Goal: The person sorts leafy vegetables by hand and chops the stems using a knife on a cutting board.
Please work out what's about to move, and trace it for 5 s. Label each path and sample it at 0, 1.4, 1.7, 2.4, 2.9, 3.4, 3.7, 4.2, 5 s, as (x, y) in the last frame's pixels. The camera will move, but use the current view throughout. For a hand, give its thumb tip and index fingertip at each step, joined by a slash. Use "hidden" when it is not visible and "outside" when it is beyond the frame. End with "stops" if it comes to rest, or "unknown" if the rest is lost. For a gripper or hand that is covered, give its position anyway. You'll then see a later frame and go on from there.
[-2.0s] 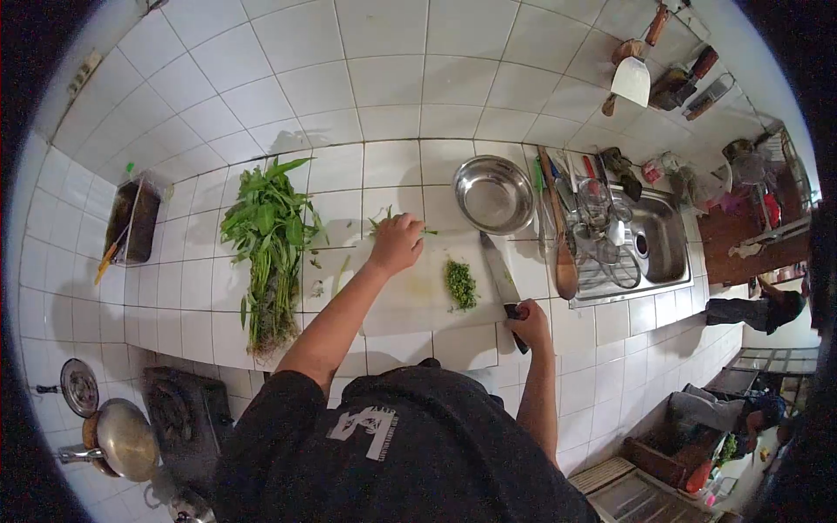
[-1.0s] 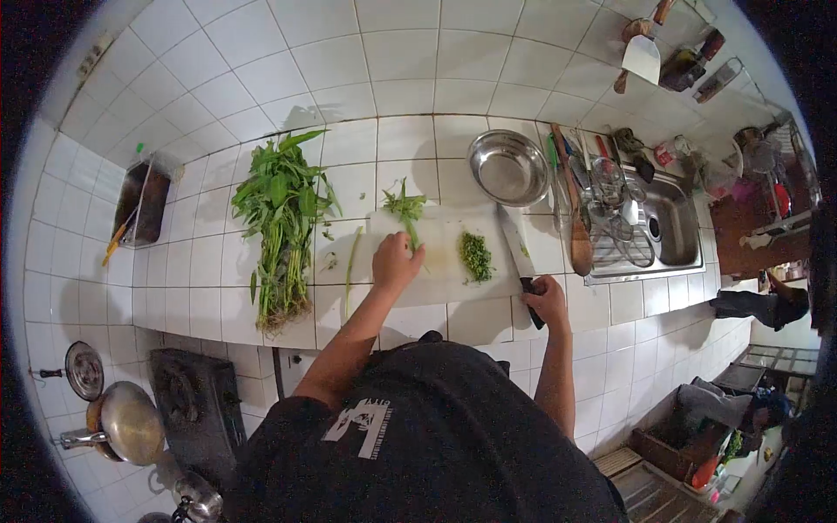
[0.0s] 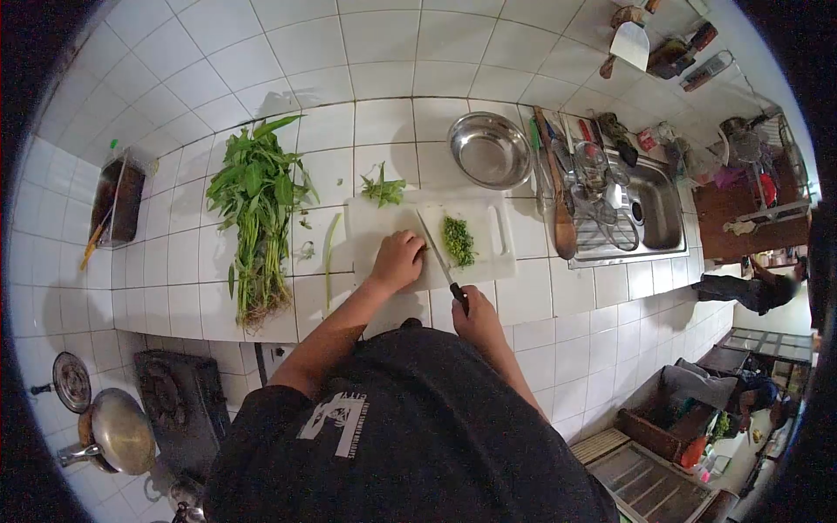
black-handled kitchen knife: (441, 259) (489, 240) (487, 239) (450, 255) (449, 267) (453, 282) (452, 279) (444, 262) (439, 252)
small bundle of green stems: (421, 250) (402, 258) (402, 258) (417, 256) (427, 249) stops
left hand: (421, 255)/(421, 245) (390, 204)/(384, 190) (401, 218)/(399, 209) (410, 270)/(413, 256) (418, 264)/(424, 254) stops
right hand: (456, 302)/(463, 293) (494, 271)/(499, 269) (493, 270)/(497, 268) (471, 295)/(475, 280) (472, 316)/(468, 289) (476, 334)/(474, 303) (479, 334)/(475, 304) (461, 320)/(462, 287) (457, 304)/(457, 272)

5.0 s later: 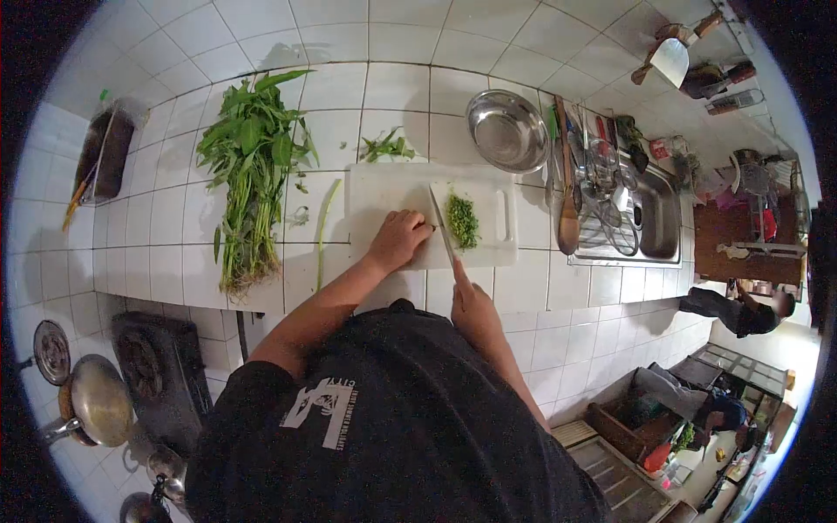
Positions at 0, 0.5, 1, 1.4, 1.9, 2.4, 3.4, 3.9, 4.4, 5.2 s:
black-handled kitchen knife: (445, 233) (443, 234) (438, 222) (439, 227) (439, 231) (439, 235) (453, 234) (441, 239) (440, 240) (431, 219)
right hand: (457, 290)/(461, 256) (456, 284)/(460, 251) (445, 275)/(452, 243) (445, 286)/(453, 249) (448, 288)/(454, 254) (447, 293)/(452, 259) (457, 289)/(463, 257) (452, 295)/(457, 260) (450, 294)/(457, 258) (437, 276)/(445, 238)

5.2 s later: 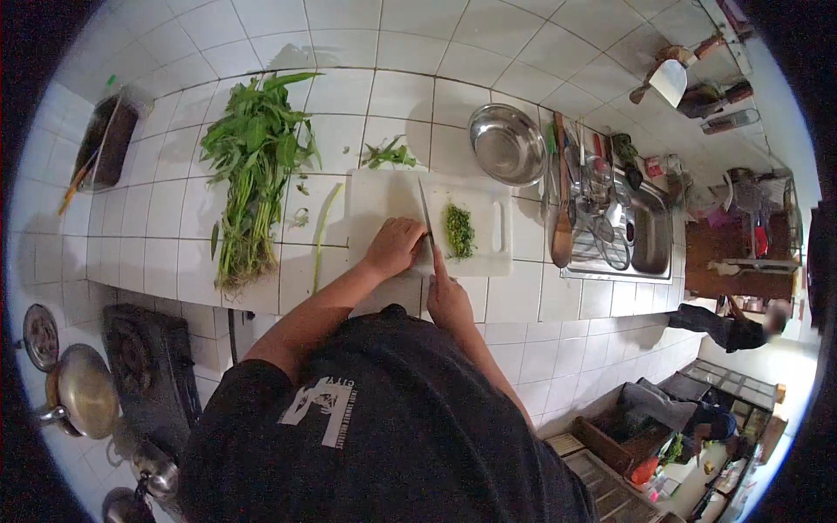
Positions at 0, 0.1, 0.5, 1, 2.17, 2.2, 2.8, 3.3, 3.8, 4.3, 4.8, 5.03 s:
black-handled kitchen knife: (429, 228) (429, 225) (429, 227) (431, 234) (444, 242) (444, 241) (439, 237) (438, 232) (433, 218) (433, 232) stops
right hand: (433, 283)/(443, 247) (431, 279)/(442, 242) (434, 286)/(443, 252) (435, 292)/(446, 253) (445, 295)/(453, 262) (445, 296)/(451, 263) (437, 292)/(445, 257) (437, 287)/(446, 251) (431, 271)/(444, 238) (439, 285)/(443, 255) stops

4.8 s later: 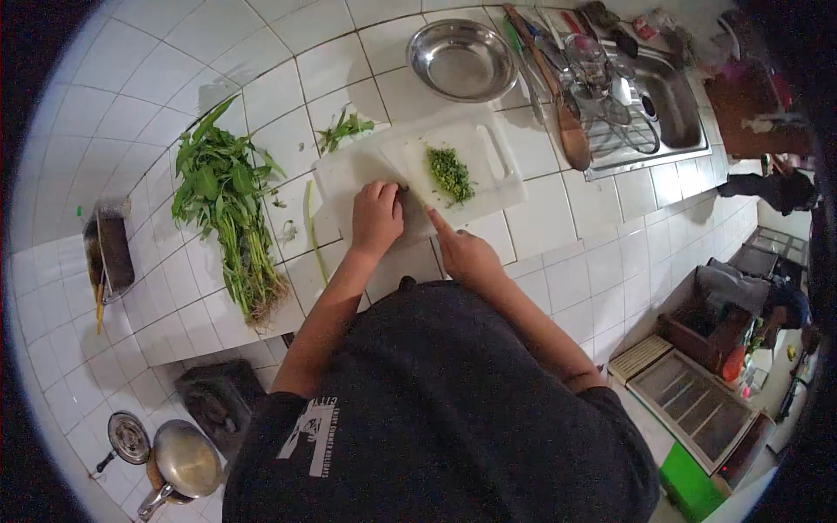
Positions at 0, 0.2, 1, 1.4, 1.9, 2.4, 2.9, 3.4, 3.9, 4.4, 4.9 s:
black-handled kitchen knife: (413, 191) (412, 189) (404, 188) (406, 190) (401, 186) (406, 195) (428, 180) (413, 193) (404, 180) (411, 191) (408, 186)
right hand: (441, 242)/(434, 207) (446, 242)/(438, 205) (433, 231)/(421, 199) (437, 228)/(428, 203) (429, 229)/(422, 203) (436, 239)/(428, 208) (446, 226)/(443, 193) (441, 233)/(434, 204) (432, 225)/(425, 195) (438, 232)/(431, 203) (432, 231)/(427, 201)

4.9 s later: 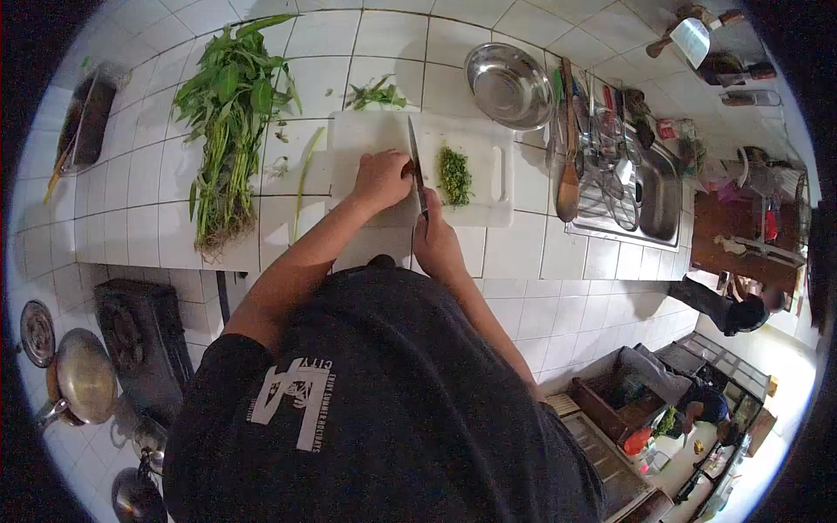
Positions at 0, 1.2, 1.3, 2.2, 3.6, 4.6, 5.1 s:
right hand: (422, 221)/(429, 192) (432, 228)/(435, 195) (429, 229)/(432, 196) (421, 210)/(425, 179) (421, 224)/(425, 192) (433, 235)/(438, 198) (431, 228)/(435, 192)

